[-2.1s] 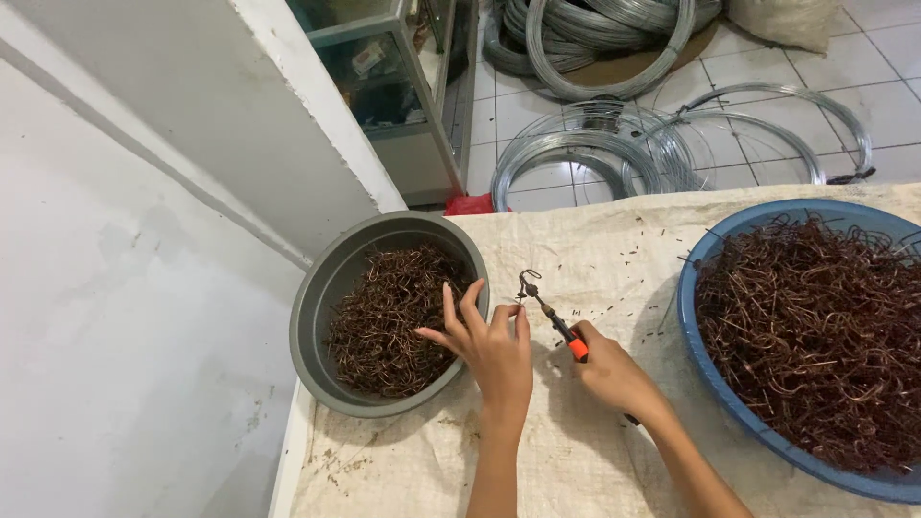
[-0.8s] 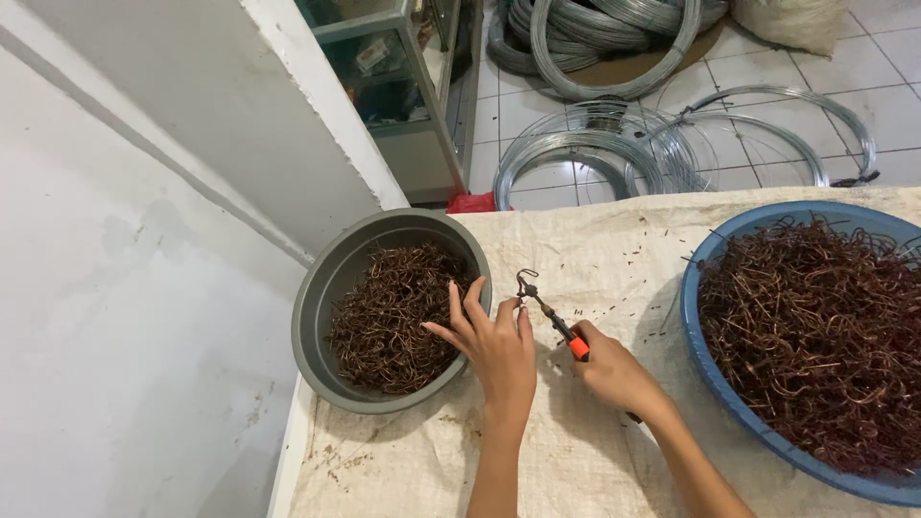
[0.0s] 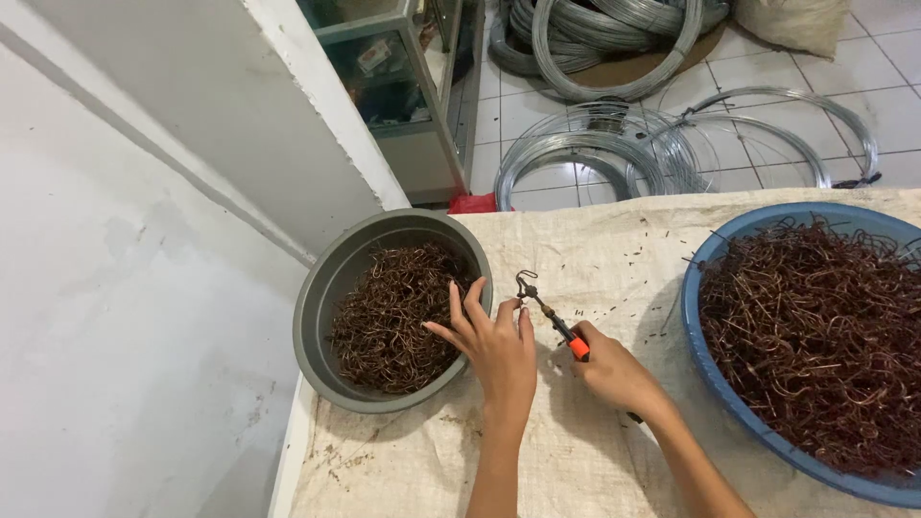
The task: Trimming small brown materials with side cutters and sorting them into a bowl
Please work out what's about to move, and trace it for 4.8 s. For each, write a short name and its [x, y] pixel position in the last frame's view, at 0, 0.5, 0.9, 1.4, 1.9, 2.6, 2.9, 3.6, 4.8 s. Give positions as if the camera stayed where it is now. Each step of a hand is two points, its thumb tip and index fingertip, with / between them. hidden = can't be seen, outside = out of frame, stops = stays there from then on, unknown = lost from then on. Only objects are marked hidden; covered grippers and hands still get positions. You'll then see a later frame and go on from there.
black and orange side cutters: [573, 341] [574, 340] [574, 341] [589, 367] [594, 370] [586, 363] [599, 368] [584, 374] [594, 378]
small bent brown wire piece: [524, 282] [525, 281] [526, 282] [530, 307] [551, 303] [539, 307] [535, 304] [529, 299] [539, 308]
left hand: [523, 314]/[518, 308] [521, 321]/[517, 309] [520, 322]/[518, 311] [517, 317]/[518, 317] [533, 310]/[533, 309] [522, 304]/[522, 305] [516, 303]/[518, 303] [519, 302]/[519, 301] [540, 311]/[542, 313]
right hand: [573, 371]/[571, 352] [578, 369]/[575, 352] [574, 370]/[572, 352] [606, 393]/[600, 379] [587, 393]/[584, 379] [576, 382]/[580, 372] [589, 381]/[595, 379] [590, 398]/[587, 381] [596, 398]/[587, 391]

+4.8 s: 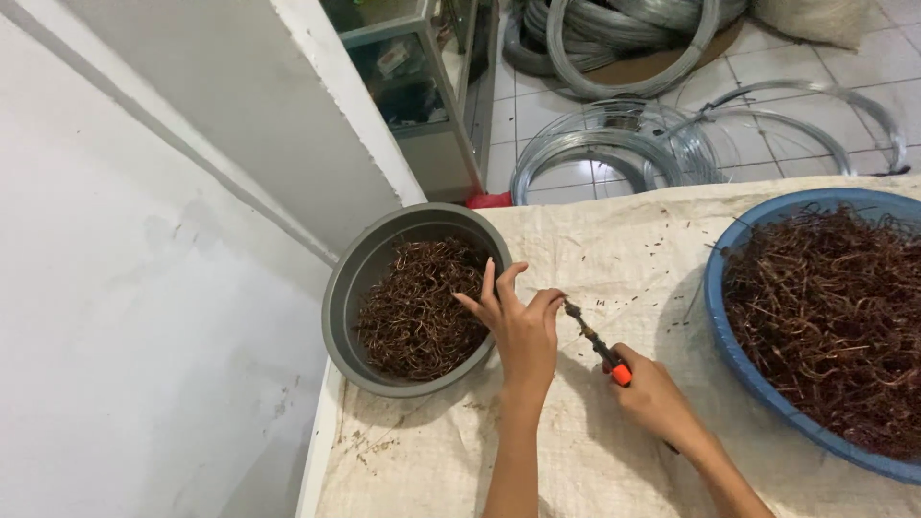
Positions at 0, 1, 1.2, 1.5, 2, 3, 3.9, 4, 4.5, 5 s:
black and orange side cutters: [614, 366] [618, 365] [615, 367] [610, 355] [595, 323] [594, 292] [616, 303] [615, 303] [599, 311] [594, 315]
small bent brown wire piece: [560, 296] [556, 295] [558, 296] [549, 290] [541, 288] [553, 261] [566, 253] [568, 250] [555, 244] [544, 251]
left hand: [561, 297]/[563, 299] [547, 293]/[544, 292] [546, 291]/[544, 290] [545, 290]/[541, 291] [535, 287]/[530, 292] [555, 259]/[548, 261] [567, 245]/[558, 249] [570, 243]/[560, 245] [560, 241]/[551, 243] [556, 240]/[549, 241]
right hand: [617, 385]/[608, 379] [605, 379]/[616, 375] [603, 382]/[610, 373] [595, 363]/[602, 361] [583, 348]/[589, 331] [583, 323]/[588, 302] [600, 321]/[606, 311] [601, 322]/[606, 312] [590, 336]/[596, 318] [586, 335]/[591, 315]

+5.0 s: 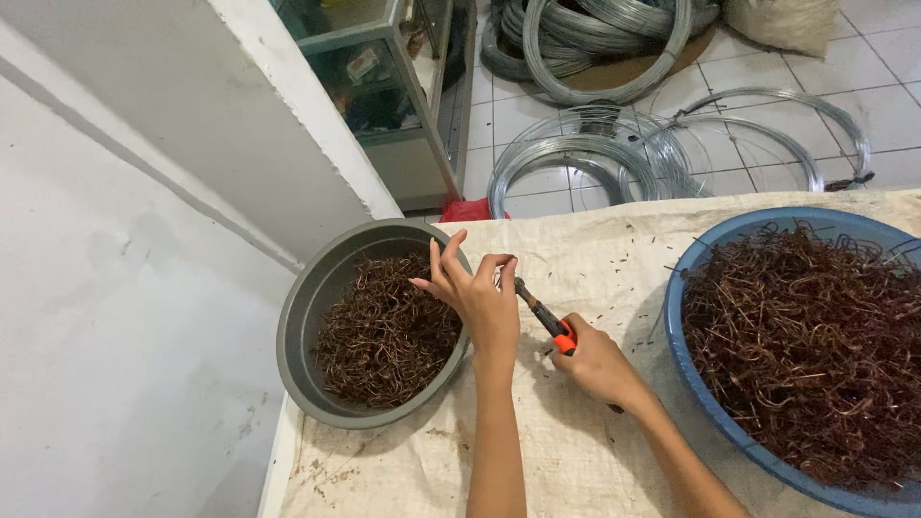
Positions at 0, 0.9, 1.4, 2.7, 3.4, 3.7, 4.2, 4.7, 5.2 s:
black and orange side cutters: [560, 335] [570, 326] [567, 329] [588, 333] [585, 333] [593, 329] stops
small bent brown wire piece: [504, 273] [510, 271] [519, 270] [528, 264] [536, 269] [532, 266] [533, 259] stops
left hand: [516, 261]/[508, 262] [511, 262]/[505, 265] [523, 264]/[515, 266] [528, 265]/[525, 270] [539, 266]/[536, 270] [530, 266]/[528, 257] [534, 269]/[529, 275] stops
right hand: [552, 357]/[558, 334] [559, 352]/[565, 331] [555, 352]/[564, 335] [584, 359]/[579, 351] [583, 359]/[581, 350] [583, 353]/[580, 346] [582, 358]/[582, 319] [583, 357]/[586, 315] [587, 352]/[578, 318]

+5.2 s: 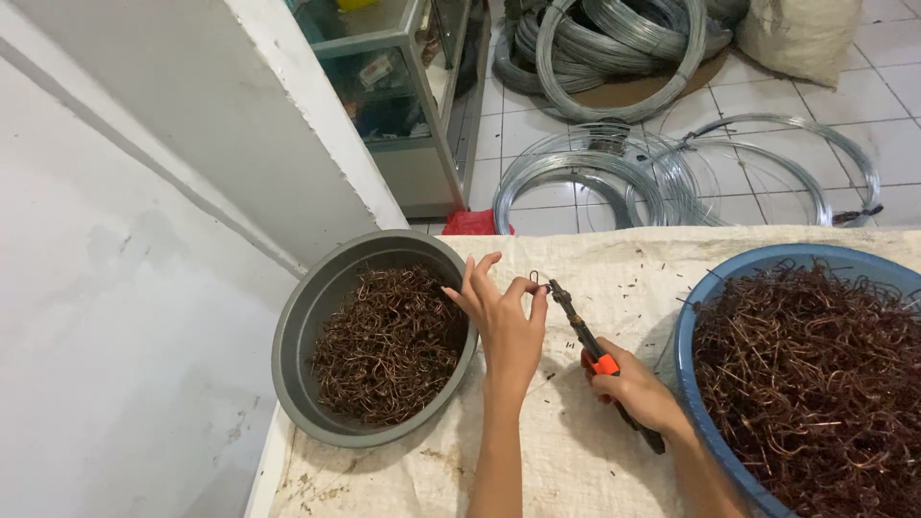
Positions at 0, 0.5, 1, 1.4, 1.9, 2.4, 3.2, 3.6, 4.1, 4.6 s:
right hand: [590, 381]/[582, 344] [585, 381]/[595, 338] [586, 380]/[593, 339] [587, 384]/[581, 349] [587, 388]/[579, 382] [588, 378]/[587, 382] [585, 381]/[573, 342] [585, 370]/[594, 348] [581, 369]/[591, 381] [587, 376]/[593, 384]

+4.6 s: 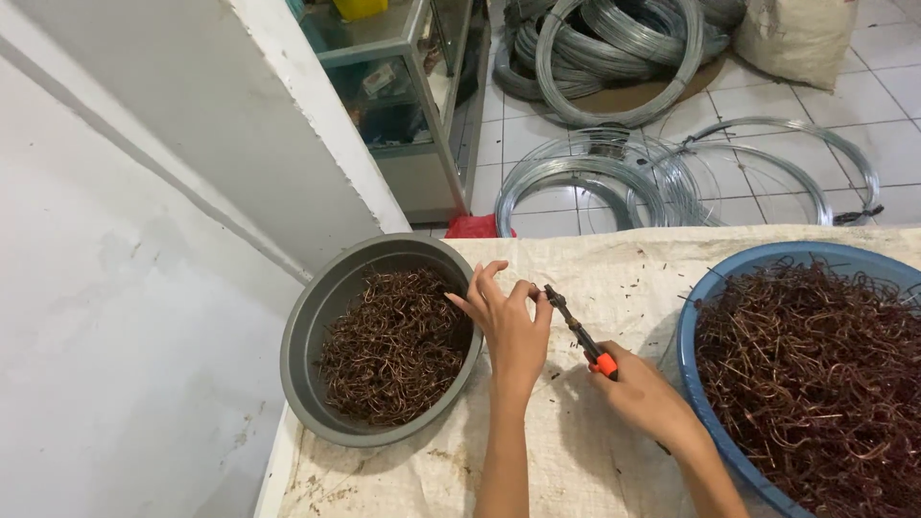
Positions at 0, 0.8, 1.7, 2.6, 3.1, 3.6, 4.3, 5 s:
black and orange side cutters: [600, 360] [600, 358] [599, 357] [599, 356] [601, 355] [598, 357] [598, 357] [600, 382]
small bent brown wire piece: [535, 289] [534, 290] [544, 292] [545, 289] [545, 286] [545, 286] [544, 287] [549, 302]
left hand: [540, 295]/[540, 304] [538, 295]/[538, 305] [541, 295]/[541, 305] [543, 292]/[545, 298] [552, 292]/[540, 288] [551, 298]/[545, 290] [553, 297]/[545, 289] [558, 310]/[550, 313]
right hand: [590, 373]/[596, 381] [591, 376]/[599, 379] [592, 370]/[599, 377] [591, 373]/[598, 375] [595, 376]/[599, 377] [592, 374]/[597, 375] [589, 371]/[592, 376] [592, 407]/[585, 402]

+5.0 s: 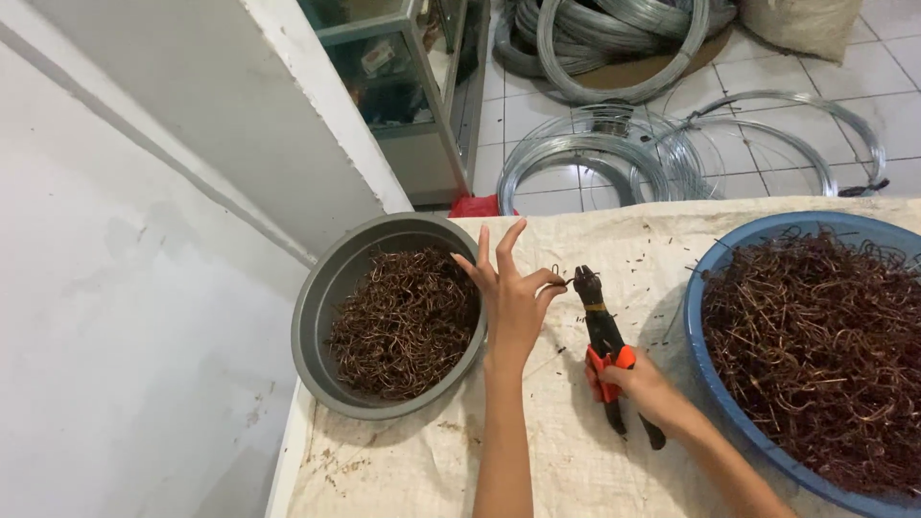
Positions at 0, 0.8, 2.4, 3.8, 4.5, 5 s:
black and orange side cutters: [609, 354] [597, 385] [575, 361] [565, 364] stops
small bent brown wire piece: [558, 276] [562, 312] hidden hidden hidden hidden
left hand: [567, 284]/[559, 287] [564, 318]/[563, 318] [453, 305]/[444, 296] [397, 327]/[394, 333] [391, 320]/[395, 313] [427, 325]/[425, 326]
right hand: [600, 379]/[593, 375] [574, 385]/[583, 399] [562, 373]/[556, 367] [443, 324]/[436, 307] [412, 314]/[411, 316] [415, 314]/[407, 303]

